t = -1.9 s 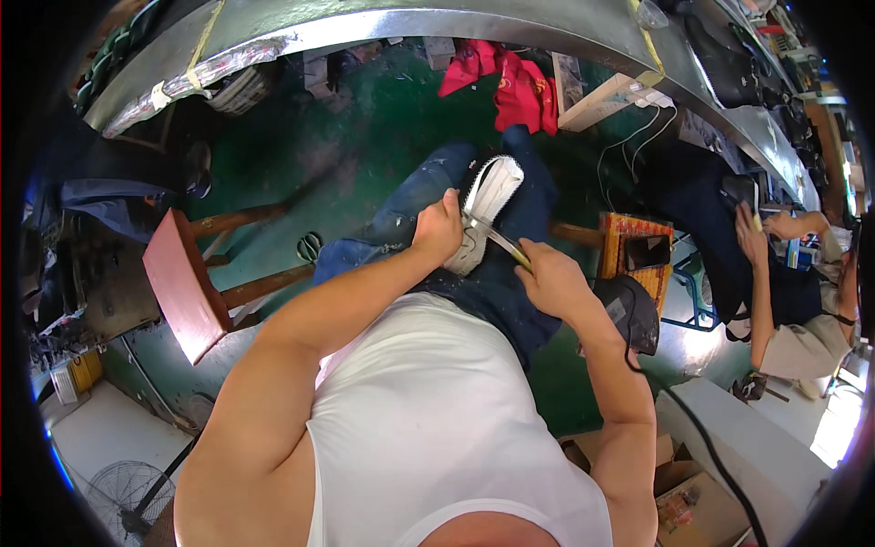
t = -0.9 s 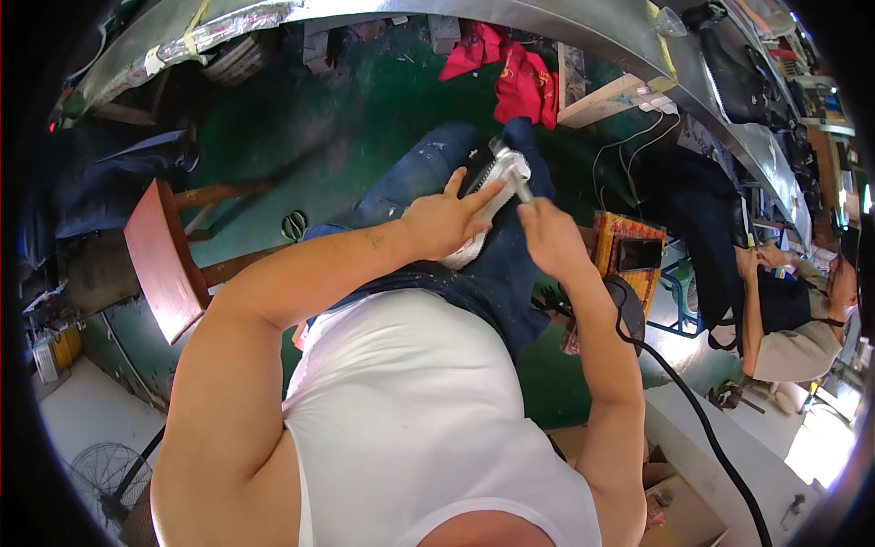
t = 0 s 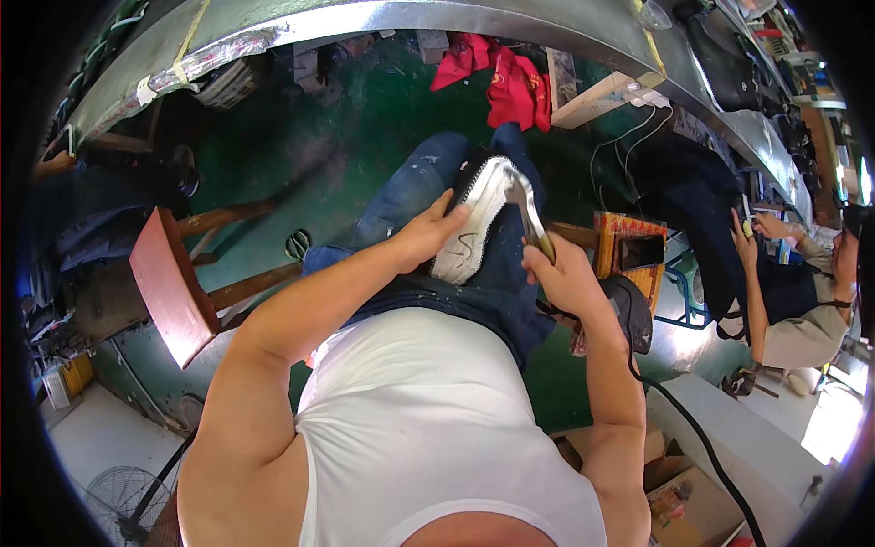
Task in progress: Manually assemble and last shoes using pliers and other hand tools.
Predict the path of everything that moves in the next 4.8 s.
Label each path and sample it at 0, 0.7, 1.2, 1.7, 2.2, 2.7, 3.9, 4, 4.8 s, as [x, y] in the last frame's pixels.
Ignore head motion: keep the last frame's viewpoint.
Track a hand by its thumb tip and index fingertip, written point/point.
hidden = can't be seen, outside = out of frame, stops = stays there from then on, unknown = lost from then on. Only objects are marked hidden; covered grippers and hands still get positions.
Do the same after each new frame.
metal lasting pliers: [530, 219] [524, 221] [504, 205] [549, 178] [531, 195] [509, 213] [538, 210] [545, 210] [525, 300]
black ankle boot on a green last: [473, 219] [477, 215] [478, 210] [491, 182] [466, 207] [401, 202] outside stops
left hand: [465, 206]/[448, 195] [480, 196]/[452, 190] [481, 207]/[455, 189] [472, 241]/[476, 157] [444, 279]/[472, 179] [392, 205]/[407, 186] [385, 8]/outside [377, 114]/[380, 82] [345, 306]/[345, 299]
right hand: [526, 249]/[533, 251] [535, 247]/[540, 266] [512, 227]/[528, 232] [525, 206]/[515, 198] [498, 226]/[497, 206] [492, 244]/[495, 235] [524, 224]/[514, 230] [527, 226]/[521, 229] [517, 335]/[528, 321]

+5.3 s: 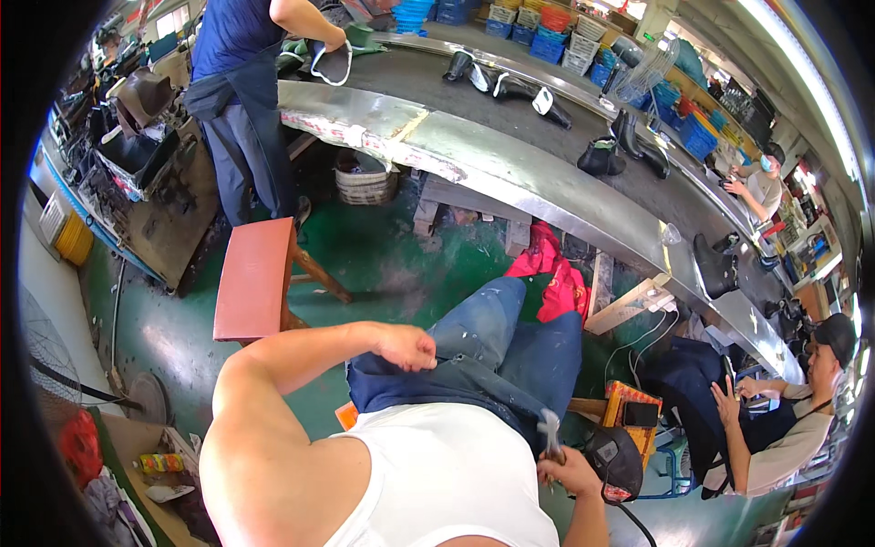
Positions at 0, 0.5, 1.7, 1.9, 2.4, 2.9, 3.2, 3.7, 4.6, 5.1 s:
metal lasting pliers: [551, 438] [545, 389] hidden hidden [569, 379] [582, 398] [599, 397] [586, 399] [555, 362] [537, 365]
black ankle boot on a green last: [465, 68] [465, 68] [442, 67] [442, 64] [469, 74] [539, 314] [545, 365] [522, 370] [521, 350] [516, 353]
left hand: [433, 370]/[423, 372] [472, 252]/[469, 256] [473, 71]/[467, 81] [471, 78]/[456, 81] [457, 77]/[455, 80] [515, 305]/[510, 310] [519, 395]/[524, 362] [568, 357]/[571, 348] [539, 321]/[545, 301] [525, 325]/[539, 305]
right hand: [540, 467]/[542, 462] [540, 404]/[554, 396] [556, 269]/[569, 270] [557, 231]/[569, 233] [561, 386]/[573, 384] [561, 396]/[566, 400] [580, 397]/[579, 402] [574, 410]/[566, 410] [550, 382]/[542, 382] [535, 385]/[541, 376]

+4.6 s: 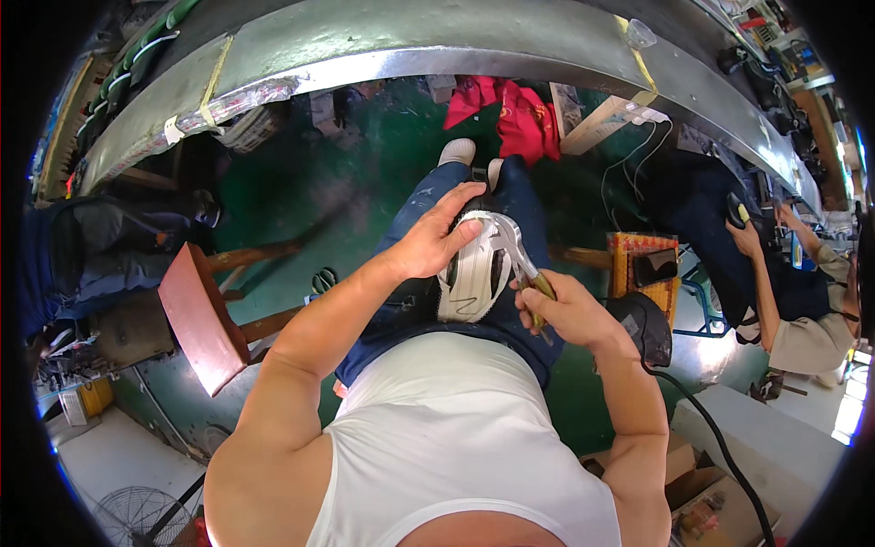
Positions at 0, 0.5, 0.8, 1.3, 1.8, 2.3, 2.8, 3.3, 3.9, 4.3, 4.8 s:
metal lasting pliers: [524, 265] [505, 268] [518, 265] [555, 267] [516, 293] [521, 293] [526, 280] [500, 277] [508, 251] [534, 257] [513, 239]
black ankle boot on a green last: [474, 263] [472, 262] [482, 264] [494, 261] [499, 263] [505, 256] [508, 264] [493, 248] [495, 249] [500, 252] [502, 256]
left hand: [479, 225]/[481, 187] [466, 229]/[475, 192] [491, 214]/[491, 191] [487, 257]/[466, 220] [480, 302]/[463, 241] [493, 300]/[464, 239] [481, 249]/[487, 254] [455, 237]/[458, 234] [477, 251]/[464, 223] [492, 264]/[493, 228] [500, 274]/[503, 237]
right hand: [523, 299]/[514, 295] [509, 298]/[515, 278] [519, 297]/[525, 288] [546, 296]/[543, 298] [540, 316]/[542, 282] [540, 321]/[541, 286] [545, 306]/[554, 293] [514, 294]/[519, 279] [520, 276]/[528, 262] [541, 282]/[544, 289] [522, 250]/[536, 259]

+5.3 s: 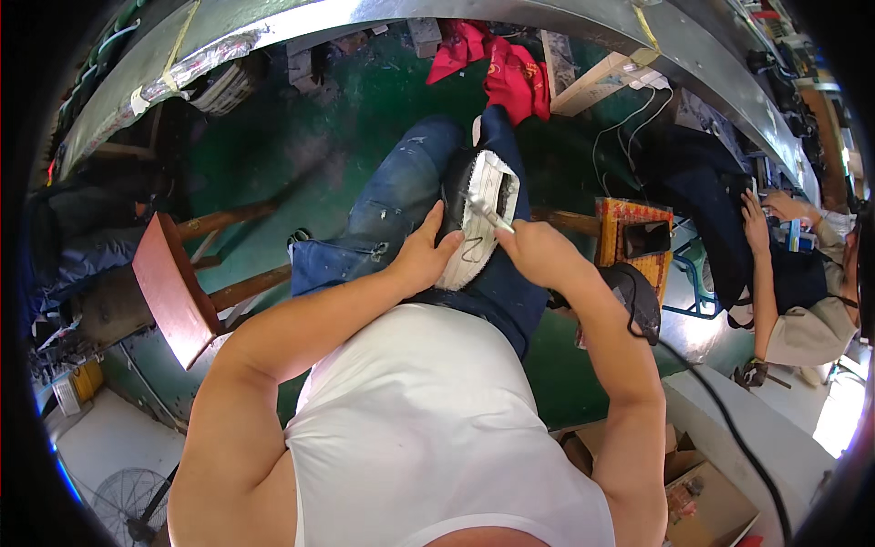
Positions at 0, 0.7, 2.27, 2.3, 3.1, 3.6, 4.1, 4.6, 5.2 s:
metal lasting pliers: [492, 216] [491, 225] [486, 212] [463, 210] [460, 214] [472, 213] [564, 249] [529, 265] [515, 247]
black ankle boot on a green last: [477, 217] [478, 220] [443, 200] [442, 201] [445, 199] [443, 196] [468, 202] [486, 227] [488, 230]
left hand: [459, 234]/[435, 203] [461, 245]/[438, 205] [405, 219]/[429, 168] [404, 221]/[428, 170] [408, 217]/[431, 169] [402, 226]/[424, 169] [480, 193]/[502, 106] [474, 235]/[478, 193] [468, 220]/[467, 215]
right hand: [502, 221]/[517, 235] [498, 225]/[509, 239] [470, 238]/[463, 238] [466, 240]/[460, 240] [461, 238]/[452, 248] [482, 224]/[466, 238] [544, 281]/[542, 268] [527, 299]/[522, 286] [516, 276]/[512, 272]

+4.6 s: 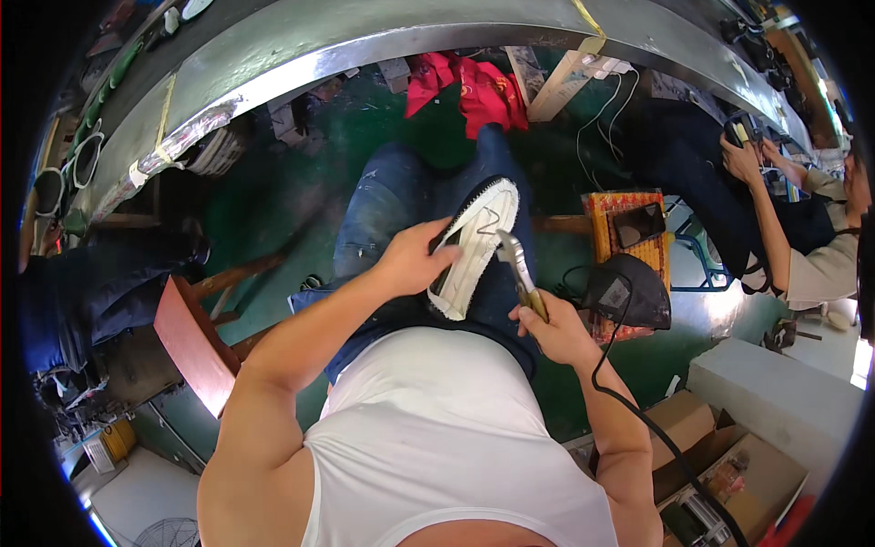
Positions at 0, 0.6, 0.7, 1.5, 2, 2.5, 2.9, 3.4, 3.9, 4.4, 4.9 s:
metal lasting pliers: [522, 275] [504, 261] [499, 255] [512, 269] [475, 266] [504, 248] [491, 254] [486, 192] [483, 212] [486, 240] [482, 262]
black ankle boot on a green last: [474, 246] [476, 248] [474, 246] [486, 247] [464, 231] [472, 238] [467, 234] [472, 240] stops
left hand: [463, 256]/[462, 215] [455, 243]/[456, 238] [456, 242]/[457, 234] [465, 280]/[469, 268] [450, 232]/[445, 210] [462, 247]/[442, 205] [456, 241]/[464, 202] [457, 247]/[468, 211] [463, 244]/[435, 205] [468, 249]/[439, 212] [462, 282]/[439, 223]
right hand: [525, 308]/[520, 297] [509, 287]/[506, 285] [501, 285]/[495, 284] [533, 298]/[545, 287] [475, 295]/[484, 286] [505, 267]/[497, 273] [500, 263]/[487, 272] [502, 214]/[511, 238] [501, 225]/[511, 244] [499, 255]/[513, 258] [494, 285]/[504, 281]

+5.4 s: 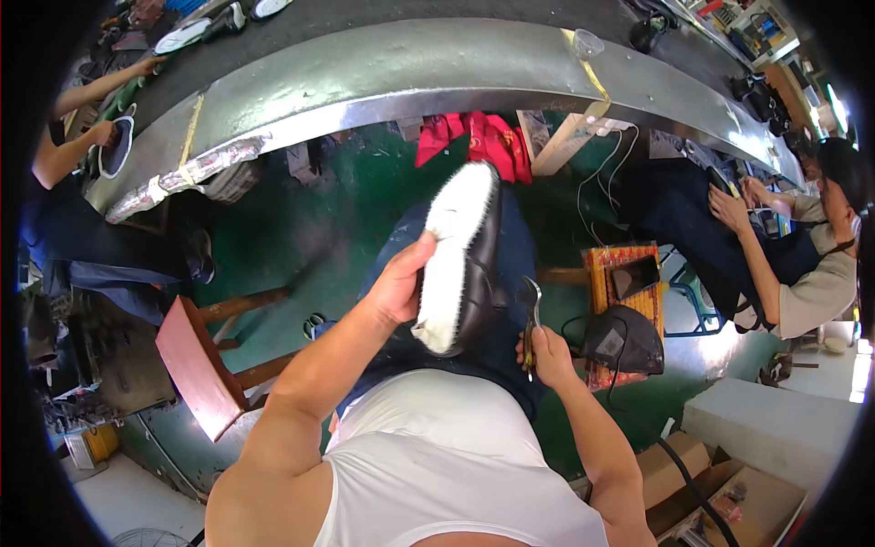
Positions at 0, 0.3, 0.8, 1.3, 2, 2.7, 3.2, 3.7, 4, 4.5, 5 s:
metal lasting pliers: [530, 317] [525, 308] [526, 307] [517, 299] [638, 137] [654, 93] [642, 89] [603, 136] [538, 210] [538, 260] [497, 266]
black ankle boot on a green last: [459, 257] [463, 242] [428, 217] [308, 68] outside outside outside outside outside outside hidden
black ankle boot on a green last: hidden hidden hidden outside outside outside outside outside [522, 185] [470, 271] [470, 266]
left hand: [429, 227]/[464, 232] [428, 224]/[482, 240] [366, 195]/[444, 197] [340, 98]/[308, 97] [343, 19]/[318, 16] outside outside outside [482, 125]/[445, 129] [474, 300]/[464, 290] [457, 323]/[457, 315]
right hand: [535, 326]/[521, 340] [533, 311]/[519, 326] [533, 314]/[519, 328] [524, 305]/[511, 322] [616, 141]/[626, 136] [652, 102]/[663, 100] [644, 102]/[656, 96] [586, 151]/[592, 152] [525, 214]/[511, 228] [517, 282]/[521, 287] [472, 308]/[491, 294]

